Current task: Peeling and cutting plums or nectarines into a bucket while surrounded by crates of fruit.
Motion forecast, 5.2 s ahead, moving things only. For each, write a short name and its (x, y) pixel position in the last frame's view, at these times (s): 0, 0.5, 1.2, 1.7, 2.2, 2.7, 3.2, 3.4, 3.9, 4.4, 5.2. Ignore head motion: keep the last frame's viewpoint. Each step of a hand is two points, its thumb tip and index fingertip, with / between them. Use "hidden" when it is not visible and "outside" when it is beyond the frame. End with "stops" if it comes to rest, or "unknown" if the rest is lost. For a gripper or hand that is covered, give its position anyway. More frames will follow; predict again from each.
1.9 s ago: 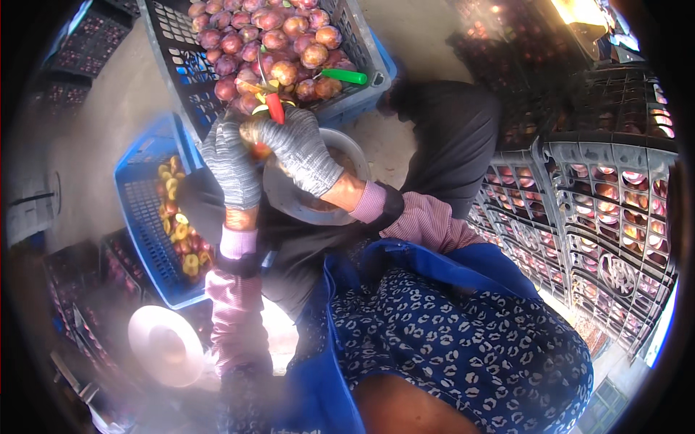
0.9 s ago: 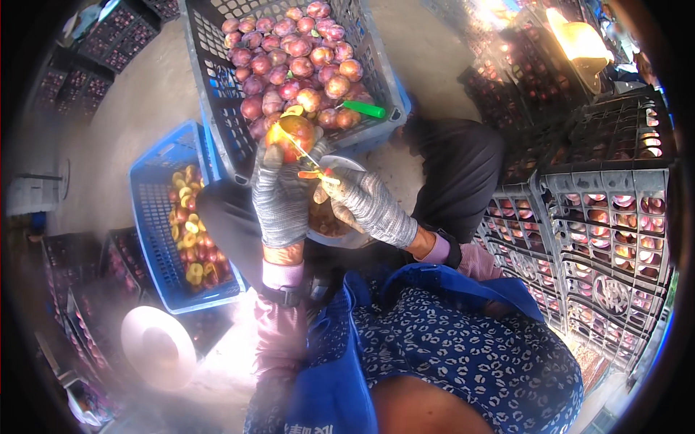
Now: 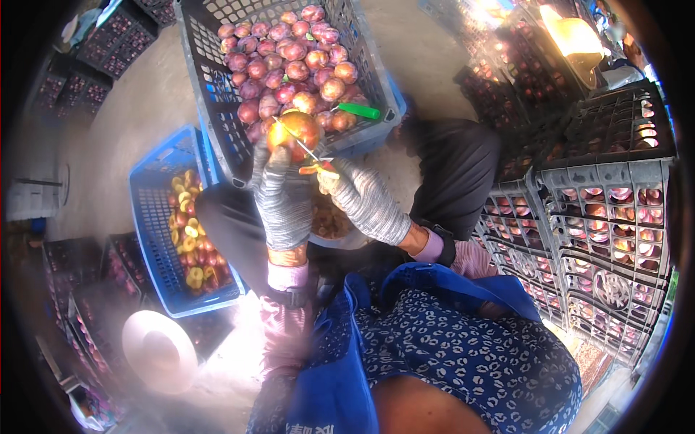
red-handled curved knife: (319, 164) (320, 157) (328, 162) (328, 163) (321, 167) (317, 171) (336, 144) (313, 113) (316, 118) stops
yellow-red plum: (294, 135) (292, 137) (300, 149) (304, 146) (306, 154) (307, 154) (248, 163) (258, 171) (276, 170) (297, 179) (294, 158)
left hand: (274, 147)/(288, 130) (290, 141)/(291, 123) (308, 153)/(299, 134) (301, 147)/(308, 124) (295, 153)/(310, 134) (296, 147)/(315, 141) (229, 151)/(252, 144) (250, 160)/(264, 151) (251, 152)/(280, 141) (276, 152)/(290, 141) (277, 132)/(291, 120)
right hand: (326, 178)/(324, 177) (327, 178)/(322, 170) (334, 187)/(328, 181) (335, 178)/(328, 180) (329, 179)/(321, 180) (320, 191)/(316, 179) (351, 170)/(353, 161) (332, 123)/(345, 117) (284, 192)/(292, 145) (299, 200)/(300, 147) (292, 183)/(298, 135)

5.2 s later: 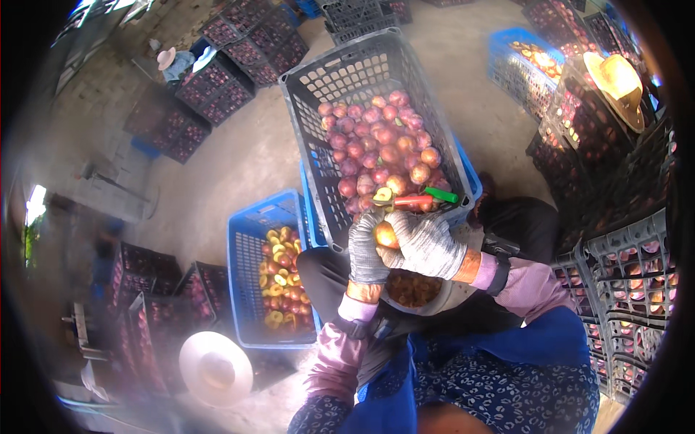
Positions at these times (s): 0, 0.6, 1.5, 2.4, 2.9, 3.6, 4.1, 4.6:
yellow-red plum: (387, 234) (388, 224) (381, 221) (387, 233) (384, 231) (375, 227) (376, 220) (377, 220)
left hand: (374, 211)/(386, 202) (370, 206)/(382, 201) (359, 210)/(369, 205) (378, 217)/(379, 213) (375, 208)/(385, 202) (359, 216)/(367, 214) (368, 210)/(369, 212) (361, 202)/(370, 199)
right hand: (383, 254)/(391, 216) (377, 227)/(390, 209) (366, 231)/(385, 206) (388, 221)/(380, 221) (380, 250)/(393, 209) (366, 232)/(383, 220) (376, 217)/(374, 218) (369, 220)/(381, 208)

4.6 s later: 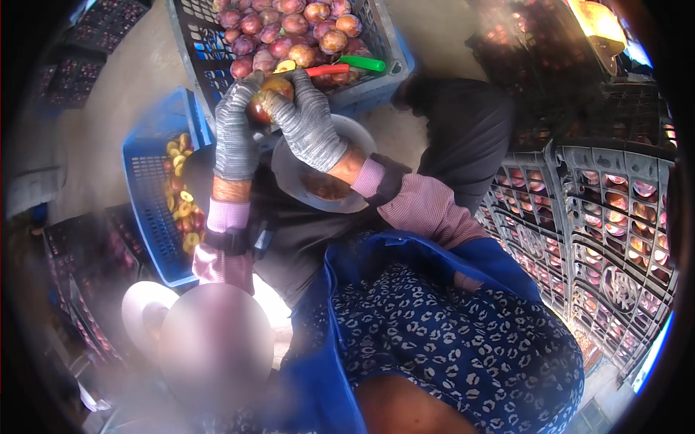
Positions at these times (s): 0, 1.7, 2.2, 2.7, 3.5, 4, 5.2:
red-handled curved knife: (320, 71) (320, 71) (320, 71) (303, 58) (285, 45) outside (341, 9)
yellow-red plum: (270, 100) (268, 114) (262, 133) (281, 181) (240, 111) (325, 76) (321, 86)
yellow-red plum half: hidden hidden (298, 93) (165, 122) hidden hidden hidden
left hand: (246, 79)/(260, 75) (253, 99)/(258, 99) (231, 113)/(253, 103) (256, 158)/(288, 148) (232, 114)/(239, 96) (323, 78)/(326, 61) (283, 58)/(287, 38)
right hand: (258, 101)/(276, 85) (268, 97)/(256, 102) (313, 66)/(290, 99) (246, 10)/(235, 40) (308, 50)/(314, 45) (369, 5)/outside (352, 23)/(343, 35)

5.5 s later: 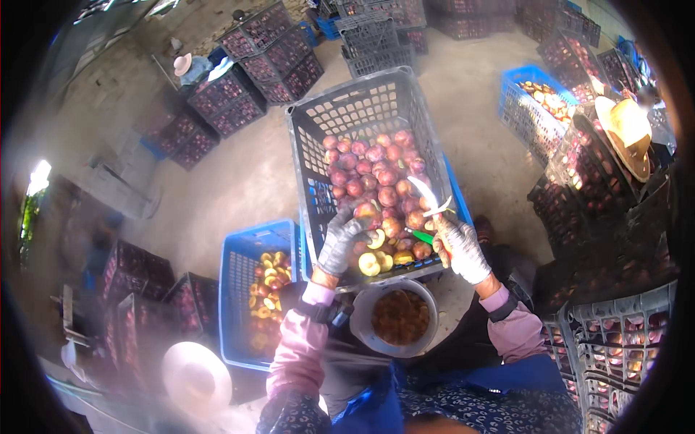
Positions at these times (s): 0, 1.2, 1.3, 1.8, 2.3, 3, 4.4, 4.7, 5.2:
red-handled curved knife: (437, 209) (406, 328) (410, 332) (427, 342) (447, 313) (453, 301) (424, 332) (418, 321) (417, 326)
dark red plum: (364, 214) (380, 328) (378, 333) (399, 351) (408, 342) (410, 340) (413, 336) (409, 321) (389, 304)
left hand: (367, 223)/(368, 206) (389, 345)/(382, 305) (388, 347)/(381, 309) (401, 336)/(407, 327) (413, 317)/(421, 317) (411, 319)/(422, 317) (402, 327)/(419, 318) (395, 312)/(415, 306) (367, 299)/(398, 294)
right hand: (442, 216)/(431, 228) (400, 353)/(400, 333) (399, 355)/(400, 344) (428, 343)/(419, 363) (441, 332)/(451, 323) (455, 318)/(461, 312) (414, 343)/(410, 338) (411, 335)/(407, 326) (418, 344)/(413, 334)

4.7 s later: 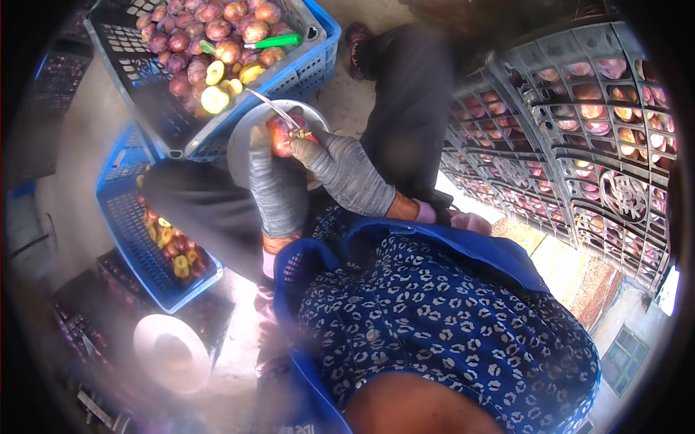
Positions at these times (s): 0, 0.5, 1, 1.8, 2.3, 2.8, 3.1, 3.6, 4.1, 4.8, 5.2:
red-handled curved knife: (298, 129) (293, 129) (304, 148) (307, 146) (318, 137) (330, 158) (316, 153) (319, 151) (331, 162) (313, 143) (312, 135)
dark red plum: (285, 135) (249, 127) (274, 126) (283, 125) (290, 126) (295, 138) (286, 135) (286, 134) (296, 140) (290, 121) (292, 122)
left hand: (258, 129)/(284, 114) (217, 133)/(255, 109) (234, 138)/(287, 106) (237, 137)/(301, 101) (299, 131)/(286, 107) (306, 144)/(296, 113) (280, 153)/(301, 114) (298, 152)/(293, 108) (330, 147)/(292, 109) (259, 118)/(292, 86) (261, 100)/(297, 92)
right hand: (296, 150)/(289, 144) (305, 151)/(297, 146) (306, 172)/(303, 157) (304, 172)/(307, 148) (313, 167)/(310, 163) (314, 180)/(310, 169) (310, 176)/(314, 170) (315, 177)/(314, 174) (318, 180)/(317, 176) (312, 150)/(311, 144) (306, 150)/(312, 147)

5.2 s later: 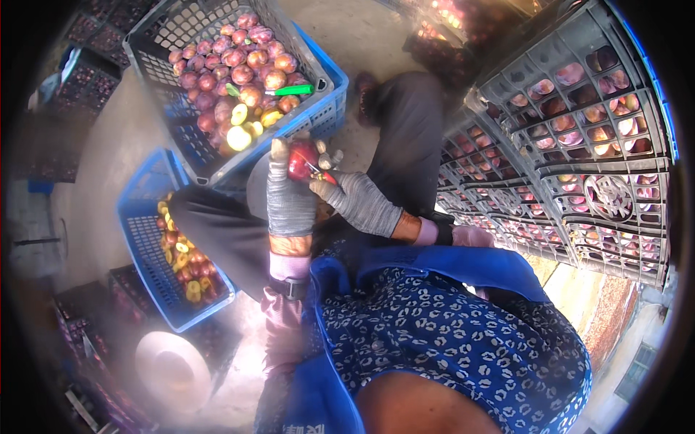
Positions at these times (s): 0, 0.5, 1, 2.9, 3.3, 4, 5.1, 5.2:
red-handled curved knife: (318, 173) (307, 174) (304, 168) (266, 177) (256, 134) (272, 98) (251, 97) (254, 95)
dark red plum: (301, 159) (295, 161) (291, 157) (277, 167) (264, 149) (250, 136) (244, 130) (243, 129)
left hand: (276, 141)/(306, 135) (273, 147)/(295, 137) (274, 152)/(292, 138) (261, 169)/(269, 152) (244, 141)/(257, 126) (233, 136)/(236, 125) (238, 128)/(247, 120) (238, 127)/(246, 119)
right hand: (313, 184)/(319, 184) (305, 185)/(303, 178) (302, 178)/(303, 175) (282, 188)/(285, 145) (255, 165)/(275, 134) (264, 122)/(261, 116) (257, 113)/(256, 115) (257, 112)/(258, 112)

